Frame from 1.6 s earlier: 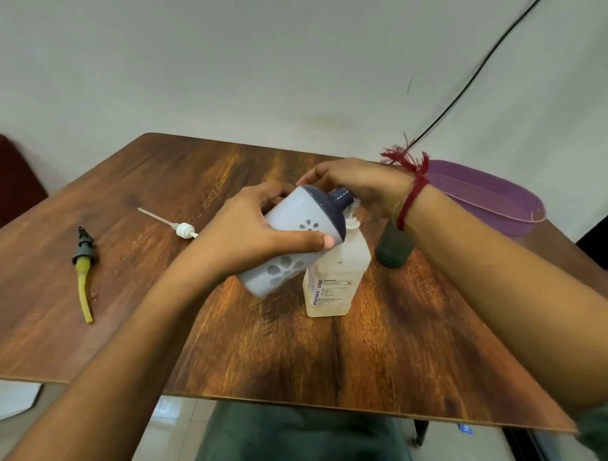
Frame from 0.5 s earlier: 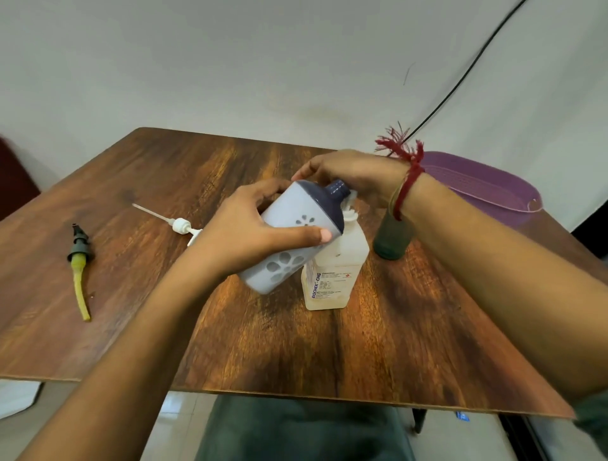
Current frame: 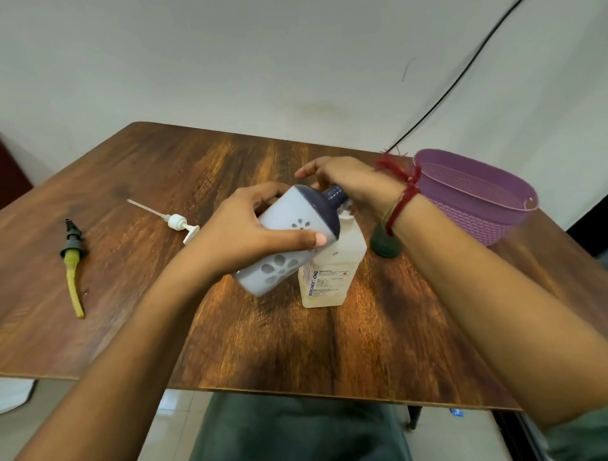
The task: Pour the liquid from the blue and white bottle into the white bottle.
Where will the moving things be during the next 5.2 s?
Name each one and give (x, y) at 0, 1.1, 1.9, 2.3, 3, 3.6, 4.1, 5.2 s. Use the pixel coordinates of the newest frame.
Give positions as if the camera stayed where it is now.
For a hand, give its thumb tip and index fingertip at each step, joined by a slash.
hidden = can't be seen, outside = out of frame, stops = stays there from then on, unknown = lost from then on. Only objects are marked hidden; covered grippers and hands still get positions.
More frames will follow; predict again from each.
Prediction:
right hand: (313, 176)/(294, 175) (310, 177)/(291, 187) (317, 183)/(294, 189) (313, 181)/(294, 187) (311, 184)/(293, 191) (307, 176)/(294, 181) (310, 177)/(298, 188) (313, 181)/(294, 188)

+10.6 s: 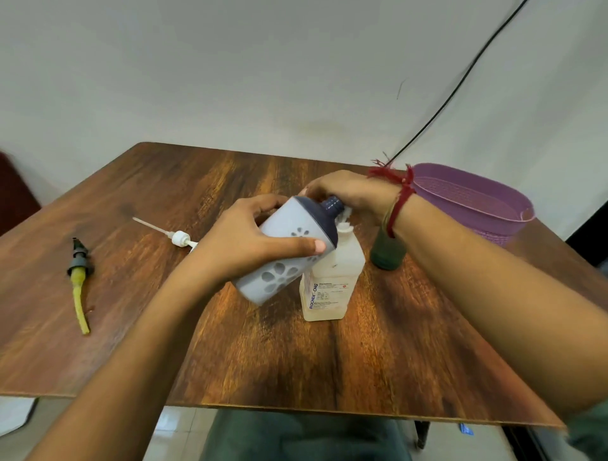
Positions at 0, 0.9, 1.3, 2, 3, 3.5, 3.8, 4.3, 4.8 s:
left hand: (321, 243)/(308, 216) (316, 243)/(307, 213) (316, 242)/(307, 215) (316, 244)/(306, 217) stops
right hand: (303, 196)/(297, 208) (303, 194)/(302, 205) (303, 193)/(301, 208) (300, 193)/(297, 206) (302, 192)/(301, 204) (305, 188)/(304, 202) (307, 191)/(301, 207) (311, 193)/(300, 206) (315, 199)/(298, 211)

